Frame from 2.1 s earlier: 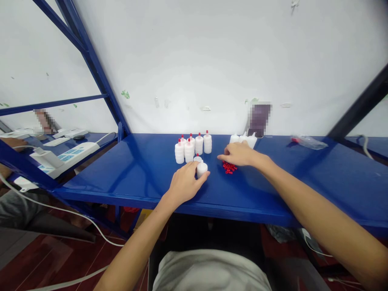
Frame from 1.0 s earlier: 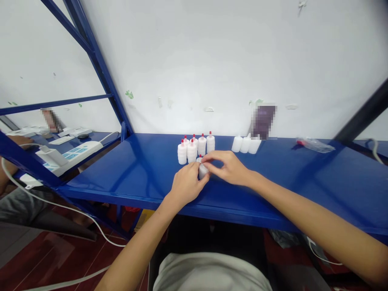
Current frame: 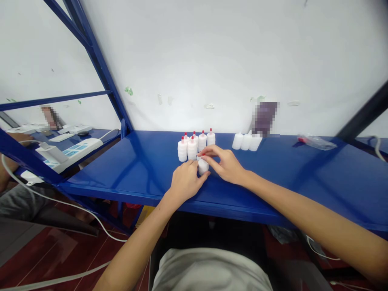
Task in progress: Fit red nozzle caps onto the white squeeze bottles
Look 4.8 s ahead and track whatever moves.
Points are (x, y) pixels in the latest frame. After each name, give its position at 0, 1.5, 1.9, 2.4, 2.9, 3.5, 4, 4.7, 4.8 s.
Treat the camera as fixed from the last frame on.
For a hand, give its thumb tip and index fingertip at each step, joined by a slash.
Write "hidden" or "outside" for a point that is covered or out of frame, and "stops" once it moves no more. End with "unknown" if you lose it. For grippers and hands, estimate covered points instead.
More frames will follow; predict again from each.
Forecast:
white nozzle lid: (203, 163) (201, 153) stops
red nozzle cap: (202, 155) (200, 148) stops
red nozzle cap: hidden hidden hidden (230, 160) (207, 156) (204, 159) (201, 158) (200, 159) (202, 153)
right hand: (204, 158)/(200, 155) (203, 157)/(199, 148) (211, 149)/(211, 151) (232, 161)/(233, 163) (212, 156)/(209, 158) (209, 156)/(210, 158) (204, 170)/(199, 160) (203, 169)/(198, 160) (204, 162)/(200, 152)

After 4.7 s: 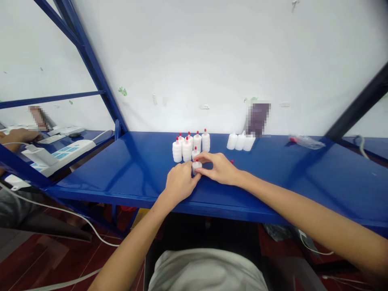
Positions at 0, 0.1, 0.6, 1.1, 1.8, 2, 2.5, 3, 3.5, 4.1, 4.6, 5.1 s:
white nozzle lid: (197, 165) (198, 160) (197, 147) (196, 145) (195, 148) (195, 148) (195, 148) (195, 148) (195, 148) (195, 148) hidden hidden
white nozzle lid: hidden (197, 168) (198, 168) (211, 178) (204, 176) (207, 173) (207, 172) (206, 173) (206, 173) (196, 138) (195, 144) (194, 145)
red nozzle cap: (195, 159) (197, 153) (197, 140) (196, 142) (195, 144) (195, 144) (195, 144) (195, 144) (195, 144) (195, 144) hidden hidden
red nozzle cap: hidden hidden hidden hidden hidden hidden (229, 150) (206, 165) (201, 148) (196, 131) (195, 139) (194, 139)
left hand: (200, 169)/(194, 172) (200, 170)/(194, 171) (203, 172)/(195, 171) (214, 189)/(206, 182) (205, 185)/(206, 178) (210, 182)/(208, 174) (215, 181)/(204, 174) (214, 182)/(199, 175) (212, 180)/(200, 178) (213, 182)/(196, 174) stops
right hand: (197, 169)/(193, 160) (199, 162)/(195, 152) (196, 151)/(193, 142) (199, 144)/(193, 144) (217, 146)/(215, 147) (235, 156)/(232, 157) (230, 155)/(229, 155) (209, 168)/(204, 168) (208, 171)/(210, 177) (200, 132)/(197, 135) (196, 139)/(193, 141) (236, 160)/(225, 160)

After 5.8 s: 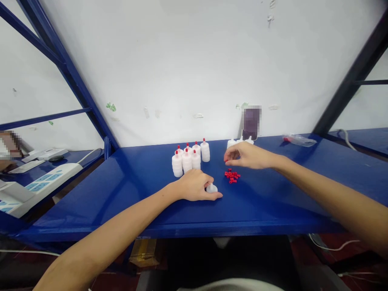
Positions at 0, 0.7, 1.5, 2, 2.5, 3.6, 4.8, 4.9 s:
white nozzle lid: (212, 189) (212, 189) (212, 190) (214, 191) (194, 150) stops
red nozzle cap: (226, 162) (211, 183) hidden hidden (193, 143) (194, 145) stops
left hand: (223, 197)/(202, 191) (222, 198)/(201, 191) (221, 200)/(204, 194) (224, 205)/(203, 192) (223, 200)/(202, 190) (223, 198)/(203, 191) (222, 196)/(203, 190) (222, 194)/(203, 190)
right hand: (226, 167)/(227, 166) (216, 186)/(216, 191) (220, 190)/(224, 191) (215, 183)/(225, 190) (196, 143)/(205, 146) (193, 148)/(200, 150) (236, 152)/(232, 152) (235, 141)/(232, 138)

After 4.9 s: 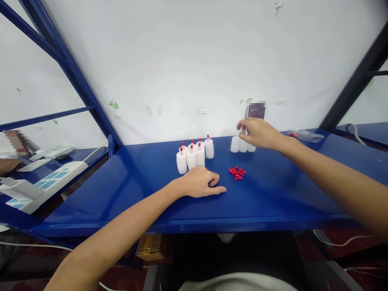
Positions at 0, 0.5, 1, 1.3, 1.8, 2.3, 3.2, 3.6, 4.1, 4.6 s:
white nozzle lid: (235, 139) (220, 154) (221, 169) (220, 171) (220, 171) (221, 172) (221, 172) (220, 153) (208, 163) (208, 163)
red nozzle cap: hidden hidden hidden (233, 167) (223, 164) (220, 166) (220, 151) (220, 145) (208, 157) (208, 157)
left hand: (227, 191)/(208, 187) (223, 171)/(216, 159) (229, 182)/(219, 178) (229, 186)/(217, 181) (225, 177)/(223, 174) (227, 180)/(222, 178) (228, 183)/(225, 176) (229, 186)/(219, 182) (229, 188)/(221, 182) (228, 184)/(219, 183)
right hand: (240, 137)/(237, 134) (223, 149)/(217, 145) (243, 166)/(233, 167) (235, 167)/(234, 169) (228, 164)/(228, 167) (220, 162)/(230, 168) (225, 168)/(228, 173) (217, 148)/(225, 154) (228, 163)/(229, 164) (228, 165)/(230, 167)

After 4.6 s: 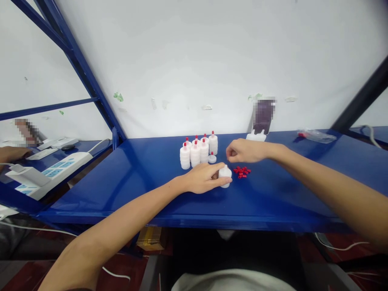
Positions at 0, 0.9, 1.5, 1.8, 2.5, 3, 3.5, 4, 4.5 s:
white nozzle lid: (225, 172) (219, 174) (220, 173) (220, 173) (222, 172) (213, 150) (213, 155) stops
red nozzle cap: hidden (222, 163) (220, 165) (219, 166) hidden hidden (212, 149) stops
red nozzle cap: hidden hidden hidden hidden hidden hidden hidden (235, 175) (221, 166)
left hand: (233, 181)/(223, 179) (224, 182)/(217, 180) (227, 181)/(213, 182) (227, 181)/(216, 180) (228, 182)/(221, 178) (229, 184)/(220, 176) (230, 184)/(221, 177) (231, 186)/(221, 178) (230, 185)/(212, 181)
right hand: (233, 161)/(235, 164) (225, 164)/(224, 165) (223, 167)/(217, 169) (220, 167)/(217, 169) (219, 166)/(233, 173) (211, 143)/(220, 151) (218, 152)/(228, 158) (238, 177)/(239, 180) (221, 166)/(221, 169)

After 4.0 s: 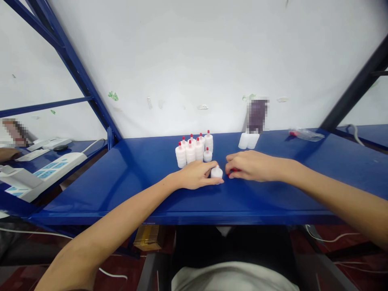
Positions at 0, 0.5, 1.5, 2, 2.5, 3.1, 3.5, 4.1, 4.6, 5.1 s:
white nozzle lid: (216, 172) (216, 172) (214, 145) (207, 150) (208, 150) (208, 150) (208, 150) (208, 150) (208, 150) hidden
white nozzle lid: hidden hidden (217, 173) (216, 174) (217, 174) (217, 174) (216, 173) (217, 169) (207, 141) (208, 146)
red nozzle cap: (229, 173) (215, 164) (215, 137) (207, 145) (207, 145) (207, 145) (207, 145) (207, 145) hidden hidden
red nozzle cap: hidden hidden hidden hidden hidden (217, 167) (215, 167) (215, 162) (205, 134) (206, 137)
left hand: (225, 183)/(216, 176) (225, 182)/(207, 179) (224, 185)/(218, 175) (222, 184)/(218, 175) (223, 184)/(219, 175) (224, 184)/(206, 179) (224, 184)/(205, 178) (223, 183)/(210, 178) (223, 183)/(218, 174) (222, 183)/(218, 174)
right hand: (232, 175)/(233, 177) (215, 164)/(215, 167) (215, 138)/(220, 145) (209, 143)/(215, 148) (231, 168)/(231, 169) (223, 168)/(218, 170) (216, 168)/(220, 171) (215, 159)/(221, 165) (204, 132)/(211, 138) (202, 137)/(213, 144)

